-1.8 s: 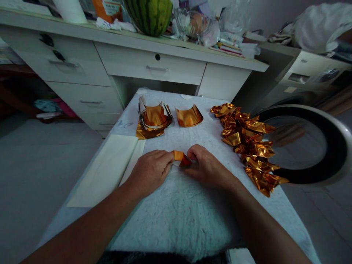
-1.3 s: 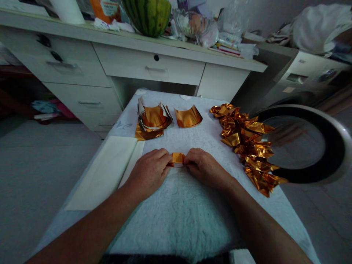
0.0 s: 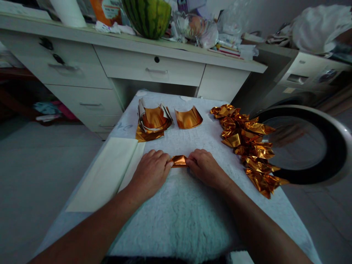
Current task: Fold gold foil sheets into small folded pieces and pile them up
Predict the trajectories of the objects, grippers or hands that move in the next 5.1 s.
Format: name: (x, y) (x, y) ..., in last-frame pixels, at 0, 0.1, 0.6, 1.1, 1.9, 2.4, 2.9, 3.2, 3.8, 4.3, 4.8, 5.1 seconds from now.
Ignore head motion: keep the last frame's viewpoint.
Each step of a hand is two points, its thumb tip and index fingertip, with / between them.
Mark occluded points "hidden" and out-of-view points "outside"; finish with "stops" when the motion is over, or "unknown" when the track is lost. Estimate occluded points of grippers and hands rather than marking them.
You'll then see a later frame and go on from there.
left hand: (172, 162)/(168, 166) (172, 162)/(168, 166) (170, 161)/(167, 166) (169, 162)/(168, 162) (174, 158)/(174, 160) (172, 160)/(174, 154) (167, 165)/(174, 164) (163, 166)/(173, 165) (167, 166)/(173, 167) (166, 164)/(177, 159) stops
right hand: (188, 159)/(188, 165) (187, 160)/(188, 165) (186, 160)/(190, 165) (186, 161)/(192, 163) (186, 156)/(189, 160) (187, 157)/(189, 155) (188, 159)/(185, 160) (184, 163)/(179, 166) (174, 162)/(177, 155) (182, 162)/(178, 148) (188, 160)/(190, 141) (193, 160)/(192, 139)

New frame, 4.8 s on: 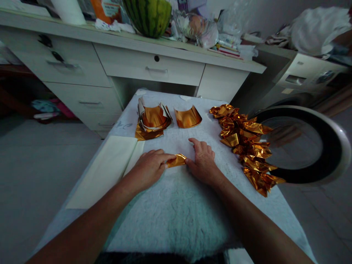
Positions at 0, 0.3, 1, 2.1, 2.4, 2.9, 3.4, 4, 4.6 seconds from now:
left hand: (166, 164)/(177, 159) (165, 164)/(176, 159) (164, 163)/(176, 158) (150, 180)/(161, 174) (167, 175)/(177, 166) (163, 182)/(164, 176) (170, 171)/(170, 163) (170, 161)/(173, 157) (170, 154)/(172, 157)
right hand: (187, 159)/(189, 141) (192, 159)/(191, 138) (183, 158)/(180, 151) (182, 163)/(178, 161) (183, 165)/(178, 161) (184, 165)/(179, 161) (187, 165)/(180, 160) (188, 161)/(183, 156) (186, 157)/(186, 157)

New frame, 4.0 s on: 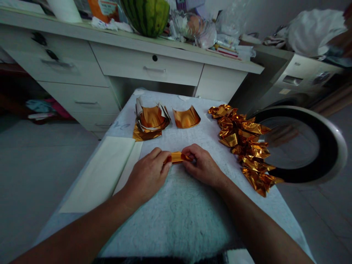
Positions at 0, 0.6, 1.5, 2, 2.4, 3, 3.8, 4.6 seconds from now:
left hand: (169, 161)/(172, 157) (168, 154)/(171, 158) (170, 155)/(171, 148) (171, 155)/(170, 151) (168, 158)/(169, 150) (171, 160)/(173, 152) (170, 158)/(170, 157) (171, 162)/(171, 159)
right hand: (186, 162)/(182, 157) (185, 158)/(184, 157) (189, 156)/(187, 147) (193, 154)/(188, 148) (191, 154)/(189, 151) (192, 156)/(188, 153) (195, 160)/(191, 156) (194, 160)/(190, 158)

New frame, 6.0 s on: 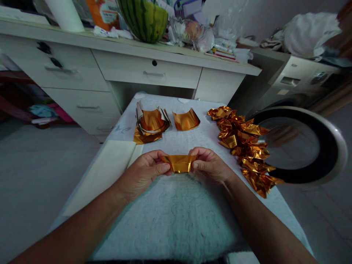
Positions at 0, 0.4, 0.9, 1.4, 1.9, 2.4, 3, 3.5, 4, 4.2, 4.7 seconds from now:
left hand: (171, 166)/(168, 162) (172, 165)/(168, 163) (171, 164)/(171, 162) (168, 167)/(177, 169) (172, 164)/(171, 160) (169, 159)/(169, 162) (166, 157)/(167, 160) (167, 159)/(168, 161) (168, 159)/(170, 158) (168, 159)/(170, 159) (171, 159)/(174, 161)
right hand: (193, 166)/(191, 162) (192, 164)/(192, 163) (193, 163)/(192, 165) (187, 159)/(189, 159) (184, 159)/(187, 162) (182, 162)/(182, 166) (181, 163)/(180, 167) (183, 161)/(182, 165) (185, 161)/(183, 163) (186, 162)/(182, 157) (185, 161)/(184, 165)

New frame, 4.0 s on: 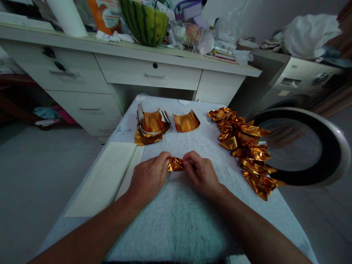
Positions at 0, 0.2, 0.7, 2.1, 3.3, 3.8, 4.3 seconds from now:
left hand: (168, 161)/(171, 160) (168, 160)/(170, 160) (171, 161)/(174, 162) (169, 162)/(174, 158) (175, 162)/(183, 161) (174, 159)/(182, 161) (171, 161)/(176, 158)

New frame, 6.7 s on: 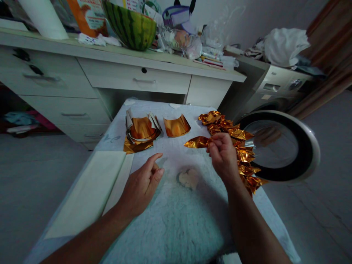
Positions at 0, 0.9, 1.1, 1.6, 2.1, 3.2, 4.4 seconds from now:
folded gold foil piece: (199, 143) (234, 120) (227, 121) stops
gold foil sheet with white back: (177, 126) (177, 126) (177, 126) (177, 126) (177, 124) (176, 124) (167, 163)
left hand: (163, 168)/(163, 156) (164, 173)/(167, 163) (164, 173)/(167, 164) (163, 174)/(169, 170) (164, 175)/(170, 173) (164, 175)/(169, 174) (160, 164)/(154, 149)
right hand: (212, 144)/(212, 140) (242, 116)/(242, 113) (241, 112)/(242, 107) (174, 139)/(174, 133) (171, 137)/(172, 133) (180, 131)/(178, 135) (186, 165)/(185, 150)

